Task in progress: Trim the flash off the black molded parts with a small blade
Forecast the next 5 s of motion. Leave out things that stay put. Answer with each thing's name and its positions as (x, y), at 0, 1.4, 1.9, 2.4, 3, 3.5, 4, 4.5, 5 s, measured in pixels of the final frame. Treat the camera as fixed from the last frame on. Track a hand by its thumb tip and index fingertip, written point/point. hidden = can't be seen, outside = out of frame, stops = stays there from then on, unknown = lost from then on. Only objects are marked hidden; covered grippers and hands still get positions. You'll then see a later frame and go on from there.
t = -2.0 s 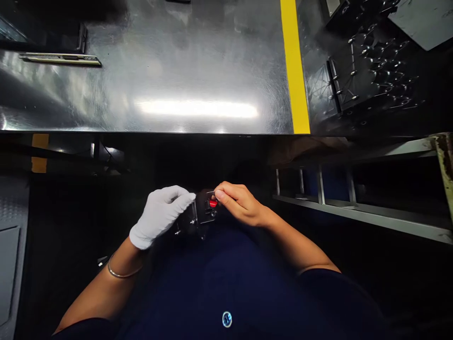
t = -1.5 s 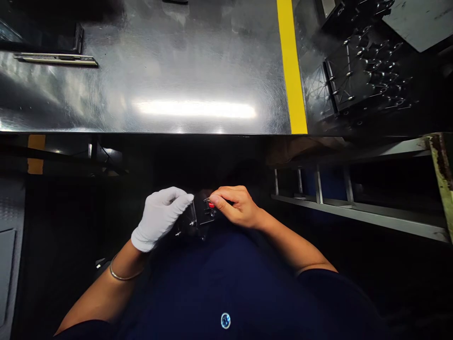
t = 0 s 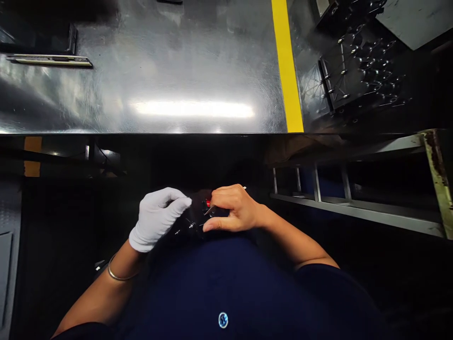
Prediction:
black molded plastic housing: (191, 217) hidden (183, 204) (184, 201) (194, 204) (196, 199) (184, 80) (109, 20) (90, 29)
black molded plastic housing: (341, 76) (341, 76) (341, 76) (341, 76) (341, 76) (341, 76) (341, 76) (341, 76) (328, 74)
small metal trimming blade: (224, 201) (223, 185) (221, 186) (219, 191) (213, 201) (230, 194) (206, 154) (314, 107) (290, 112)
right hand: (202, 233)/(216, 217) (212, 184)/(211, 192) (208, 183)/(208, 190) (209, 190)/(207, 198) (213, 202)/(222, 216) (205, 225)/(224, 212) (206, 101)/(201, 105) (311, 102)/(312, 97) (337, 84)/(339, 83)

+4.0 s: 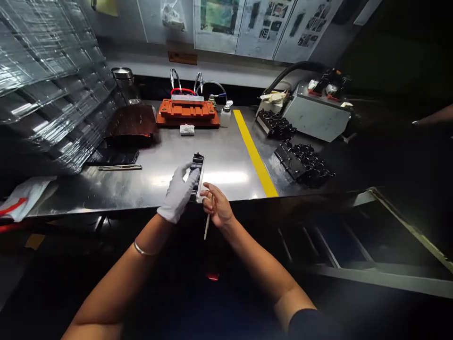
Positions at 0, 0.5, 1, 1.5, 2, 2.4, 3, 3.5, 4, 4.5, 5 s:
black molded plastic housing: (196, 177) (162, 155) (155, 159) stops
black molded plastic housing: (290, 161) (290, 161) (282, 161) (208, 208) (205, 222) stops
small metal trimming blade: (208, 219) (276, 182) (262, 186) (248, 190) (233, 194) (236, 191) (239, 203) (239, 203) (238, 199) (240, 207) (240, 209)
left hand: (204, 176)/(202, 168) (172, 163)/(172, 153) (215, 207)/(213, 198) (208, 208)/(205, 197) (200, 223)/(193, 209) stops
right hand: (208, 185)/(205, 185) (273, 180)/(273, 176) (288, 167)/(290, 166) (223, 203)/(223, 204) (217, 191)/(219, 195) (215, 190)/(218, 194) (219, 205)/(222, 209) (218, 205)/(222, 210) (217, 204)/(221, 208) (220, 205)/(221, 209) (221, 207)/(221, 210)

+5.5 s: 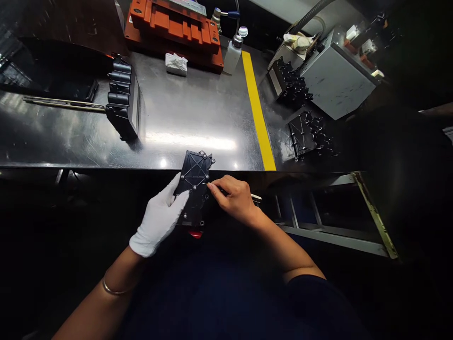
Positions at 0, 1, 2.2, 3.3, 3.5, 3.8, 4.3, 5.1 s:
black molded plastic housing: (195, 188) (160, 211) (151, 217) (134, 211) (136, 212) (106, 206) (125, 212) (163, 215)
small metal trimming blade: (234, 192) (224, 213) (216, 215) (187, 212) (186, 213) (198, 208) (200, 216) (201, 230)
left hand: (190, 192)/(179, 174) (175, 222)/(174, 207) unknown
right hand: (211, 183)/(211, 188) (221, 196)/(216, 198) (196, 217)/(195, 199) (186, 212)/(184, 216) (185, 212)/(183, 217) (197, 206)/(196, 213) (190, 213)/(187, 214) (189, 236)/(186, 235)

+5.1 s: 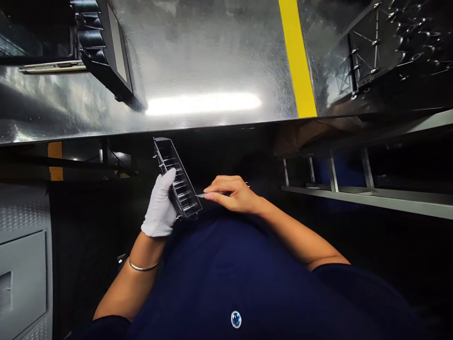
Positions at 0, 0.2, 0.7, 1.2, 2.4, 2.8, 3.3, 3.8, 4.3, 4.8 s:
black molded plastic housing: (177, 178) (183, 182) (185, 205) (174, 228) (196, 182) (198, 190) (198, 191) (197, 199) (196, 194) (190, 202)
small metal trimming blade: (218, 192) (217, 187) (226, 157) (237, 167) (241, 173) (243, 178) (233, 187) (245, 179) (234, 192) (229, 181)
left hand: (175, 167)/(179, 173) (184, 172)/(185, 176) (190, 194)/(195, 193) (183, 211)/(194, 213) (197, 195)/(180, 173) (200, 203)/(186, 181) (197, 203)/(184, 182) (189, 207)/(190, 188) (189, 203)/(188, 185) (188, 199)/(191, 188)
right hand: (206, 198)/(203, 197) (205, 191)/(203, 191) (216, 157)/(215, 160) (221, 182)/(220, 182) (217, 180)/(223, 178) (215, 200)/(231, 189) (222, 196)/(229, 193) (223, 182)/(229, 191) (229, 202)/(245, 200) (210, 217)/(223, 193)

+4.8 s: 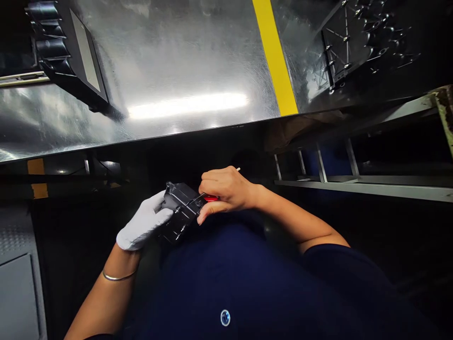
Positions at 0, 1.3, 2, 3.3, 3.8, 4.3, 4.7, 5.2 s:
black molded plastic housing: (180, 210) (171, 185) (179, 194) (176, 195) (177, 194) (180, 188) (168, 192) (167, 197)
small metal trimming blade: (215, 185) (205, 183) (214, 168) (212, 198) (222, 188) (235, 171) (214, 181) (207, 192)
left hand: (177, 206)/(180, 195) (169, 180)/(175, 176) (176, 191)/(181, 178) (178, 196)/(179, 192) (177, 194)/(182, 185) (176, 198)/(187, 203) (170, 196)/(173, 179) (173, 203)/(168, 184)
right hand: (197, 225)/(211, 198) (197, 180)/(200, 181) (211, 171)/(213, 176) (201, 216)/(218, 205) (202, 207)/(221, 202) (214, 189)/(211, 169) (198, 184)/(200, 187) (199, 200)/(204, 197)

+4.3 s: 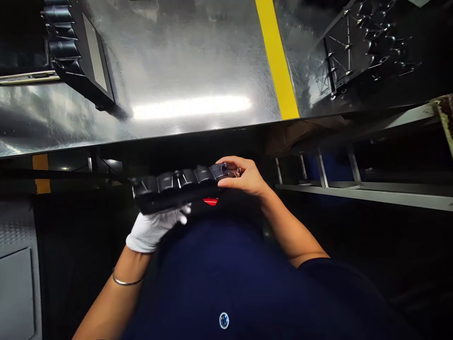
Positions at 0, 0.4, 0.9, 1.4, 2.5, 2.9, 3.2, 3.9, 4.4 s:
black molded plastic housing: (180, 187) (169, 192) (167, 196) (171, 195) (166, 197) (163, 190) (173, 192) (168, 197) (169, 198)
small metal trimming blade: (236, 172) (214, 181) (207, 192) (214, 185) (212, 204) (198, 185) (198, 182) (215, 190) (215, 190)
left hand: (176, 197)/(187, 203) (171, 195)/(174, 179) (173, 202)/(169, 183) (175, 201)/(173, 185) (159, 197)/(162, 188) (162, 198)/(163, 181) (169, 199)/(166, 186) (164, 201)/(171, 181) (167, 202)/(174, 181)
right hand: (214, 189)/(212, 169) (198, 184)/(200, 187) (199, 200)/(204, 197) (192, 205)/(209, 194) (210, 203)/(219, 209) (190, 185)/(190, 190) (194, 182)/(192, 190) (203, 194)/(198, 194) (203, 196)/(200, 197)

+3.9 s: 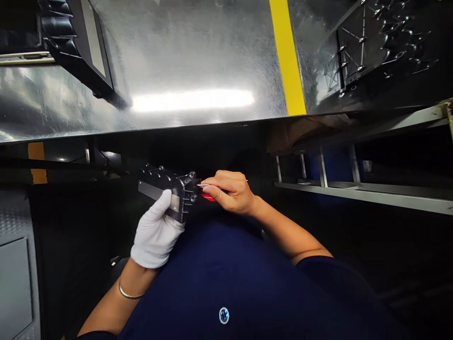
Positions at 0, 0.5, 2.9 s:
right hand: (204, 190)/(199, 189) (205, 191)/(201, 192) (204, 180)/(204, 177)

